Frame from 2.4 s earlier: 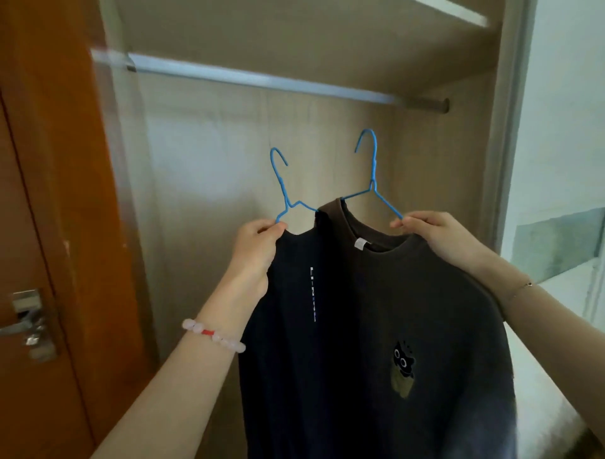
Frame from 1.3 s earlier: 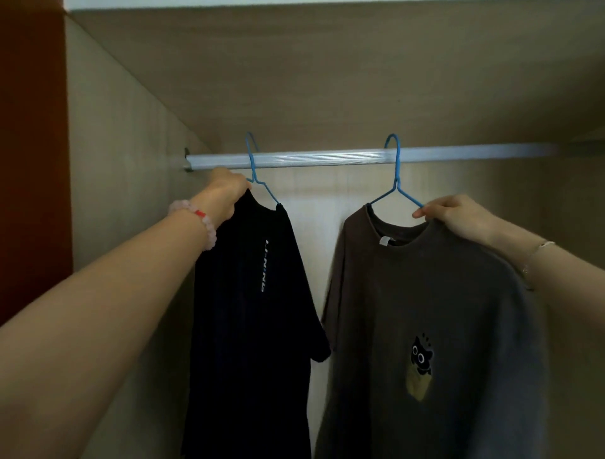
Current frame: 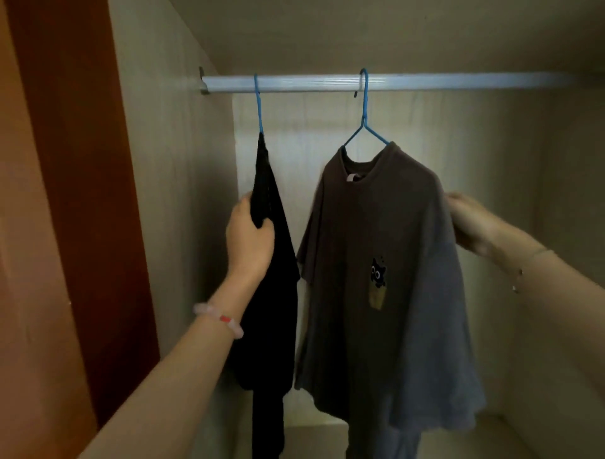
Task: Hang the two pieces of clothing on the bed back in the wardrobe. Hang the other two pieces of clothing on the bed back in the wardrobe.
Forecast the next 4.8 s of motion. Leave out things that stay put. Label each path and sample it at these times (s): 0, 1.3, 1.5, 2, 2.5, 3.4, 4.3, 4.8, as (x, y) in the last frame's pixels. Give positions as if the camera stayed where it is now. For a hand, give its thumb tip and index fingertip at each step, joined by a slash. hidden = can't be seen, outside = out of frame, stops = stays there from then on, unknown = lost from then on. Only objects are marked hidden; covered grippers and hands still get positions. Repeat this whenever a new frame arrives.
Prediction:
black T-shirt on a blue hanger: (269, 298) outside hidden hidden hidden hidden hidden hidden
gray cat-print T-shirt on a blue hanger: (378, 298) outside outside hidden hidden hidden hidden hidden

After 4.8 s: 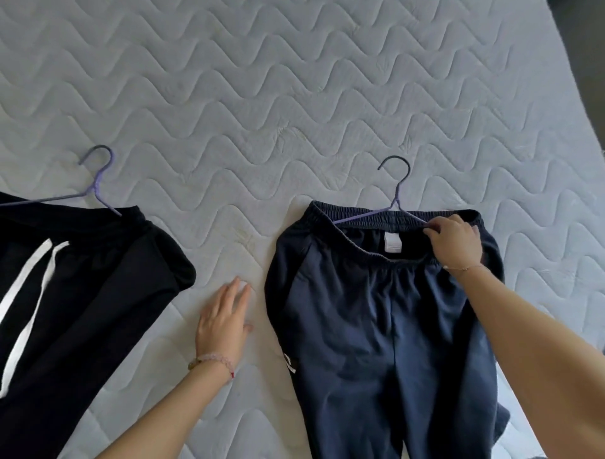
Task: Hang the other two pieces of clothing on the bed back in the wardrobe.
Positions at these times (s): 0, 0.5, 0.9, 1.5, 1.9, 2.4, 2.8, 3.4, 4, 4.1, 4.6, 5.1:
black drawstring pants on a purple hanger: (52, 322) (52, 322) (52, 322) (52, 322) (52, 322) (91, 347) (100, 343) outside hidden hidden hidden hidden
navy shorts on a purple hanger: (388, 331) (392, 345) (381, 408) (216, 359) (228, 331) (250, 311) (241, 313) (85, 438) hidden hidden hidden hidden
left hand: (244, 346)/(246, 300) (242, 318)/(247, 281) (156, 385)/(161, 339) outside outside (18, 206)/(25, 186) (33, 212)/(35, 209) outside unknown
right hand: (427, 229)/(429, 227) (417, 228)/(413, 230) (431, 209)/(423, 221) (126, 286)/(124, 296) (139, 273)/(132, 284) (160, 259)/(150, 267) (150, 262)/(137, 269) unknown

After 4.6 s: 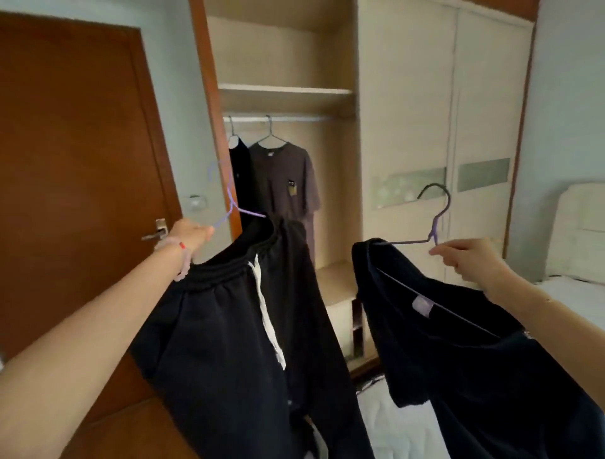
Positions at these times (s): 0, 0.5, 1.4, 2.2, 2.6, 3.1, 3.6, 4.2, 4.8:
black drawstring pants on a purple hanger: (260, 360) (153, 330) (259, 245) (305, 222) (316, 213) (326, 187) (330, 183) (311, 176) (306, 168)
navy shorts on a purple hanger: (473, 364) (296, 326) (328, 257) (360, 233) (362, 221) (358, 188) (353, 181) (331, 169) (332, 174)
left hand: (209, 228)/(207, 239) (161, 249)/(159, 247) (268, 210)/(271, 209) (311, 194)/(315, 192) (318, 184)/(319, 181) (322, 160)/(322, 160) (317, 154)/(319, 152) (300, 150)/(303, 148) (297, 128)/(301, 129)
right hand: (431, 247)/(426, 251) (279, 235)/(285, 244) (318, 199)/(315, 200) (342, 182)/(340, 181) (344, 176)/(340, 175) (339, 153)/(335, 153) (331, 146)/(328, 146) (316, 125)/(313, 124) (317, 136)/(317, 137)

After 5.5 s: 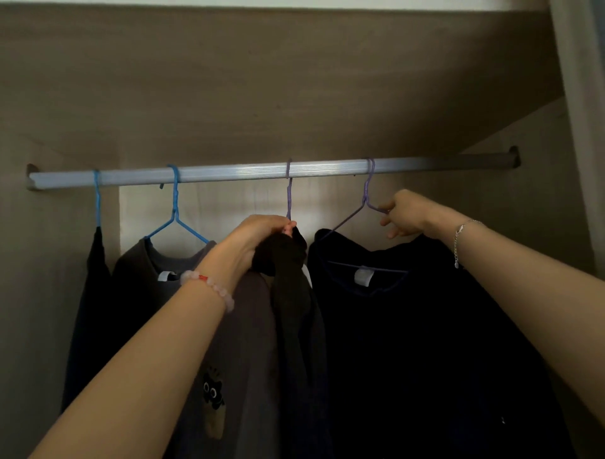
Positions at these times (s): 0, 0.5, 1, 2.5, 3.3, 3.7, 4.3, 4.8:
gray cat-print T-shirt on a blue hanger: (227, 364) (227, 364) (227, 364) (120, 392) (99, 420) stops
black drawstring pants on a purple hanger: (301, 350) (296, 361) (303, 371) (300, 344) (327, 383) (253, 361) (231, 385) (271, 369)
navy shorts on a purple hanger: (430, 350) (426, 358) (399, 374) (371, 372) stops
left hand: (292, 223)/(296, 226) (285, 229)/(291, 229) (226, 261)/(243, 258) (109, 252)/(117, 235) (200, 278)/(200, 265) (95, 262)/(95, 285) (198, 269)/(195, 292) (148, 240)/(154, 242)
right hand: (390, 220)/(383, 217) (397, 225)/(388, 216) (366, 212)/(356, 202) (331, 198)/(342, 199) (406, 222)/(417, 217) (327, 189)/(341, 193) (219, 239)/(229, 283) (247, 260)/(247, 256)

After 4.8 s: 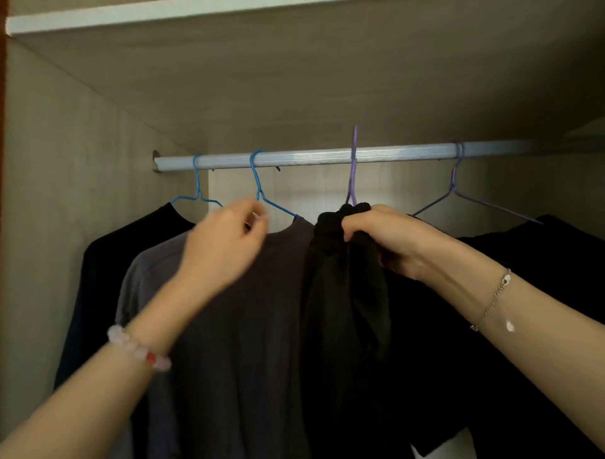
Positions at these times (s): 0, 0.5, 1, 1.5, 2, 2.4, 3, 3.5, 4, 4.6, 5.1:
black T-shirt on a blue hanger: (99, 298) (99, 298) (99, 298) (99, 298) (107, 379) (82, 349) (99, 349) (92, 287) stops
gray cat-print T-shirt on a blue hanger: (227, 345) (236, 332) (256, 338) (284, 350) (274, 383) (249, 360) (207, 353) (208, 350) (229, 357) (210, 355) (221, 343)
black drawstring pants on a purple hanger: (350, 341) (369, 322) (379, 333) (398, 337) (391, 350) (391, 350) (391, 350) (391, 350) (392, 358) (306, 348) (314, 357)
left hand: (263, 214)/(263, 217) (206, 243)/(214, 222) (226, 247)/(241, 235) (268, 257)/(278, 239) (179, 233)/(182, 216) (153, 224)/(151, 236) (122, 231)/(126, 242) (189, 195)/(191, 180) (239, 241)/(241, 231) (227, 246)/(241, 242) (231, 243)/(245, 235)
right hand: (344, 236)/(348, 233) (371, 198)/(368, 193) (370, 222)/(381, 229) (403, 218)/(405, 195) (251, 226)/(278, 227) (254, 238)/(246, 238) (222, 250)/(212, 247) (294, 204)/(298, 189) (399, 249)/(392, 248) (310, 250)/(304, 245) (336, 220)/(335, 218)

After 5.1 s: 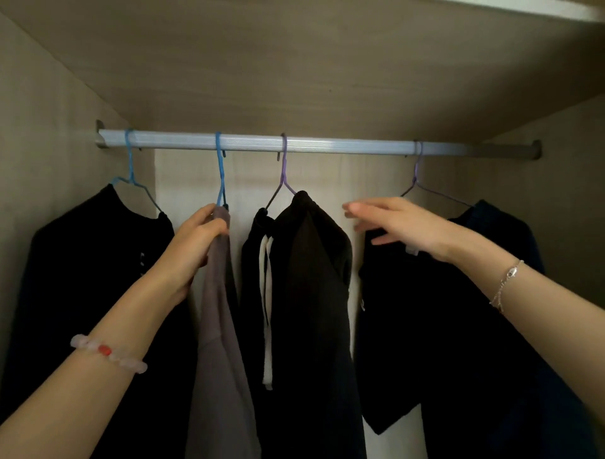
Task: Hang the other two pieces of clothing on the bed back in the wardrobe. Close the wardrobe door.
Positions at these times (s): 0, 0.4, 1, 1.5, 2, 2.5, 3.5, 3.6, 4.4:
gray cat-print T-shirt on a blue hanger: (219, 341) (214, 339) (220, 341) (221, 345) (208, 353) (210, 363) (303, 411) hidden hidden
navy shorts on a purple hanger: (463, 331) (470, 333) (409, 329) (398, 334) (397, 338) (406, 349) (473, 390) stops
left hand: (230, 231)/(241, 223) (223, 225)/(224, 200) (231, 224)/(227, 196) (229, 228)/(224, 199) (218, 225)/(214, 200) (207, 232)/(211, 205) outside outside outside
right hand: (346, 207)/(336, 205) (441, 219)/(455, 212) (411, 236)/(396, 220) (373, 239)/(360, 220) (368, 236)/(359, 223) (382, 244)/(375, 231) outside outside outside

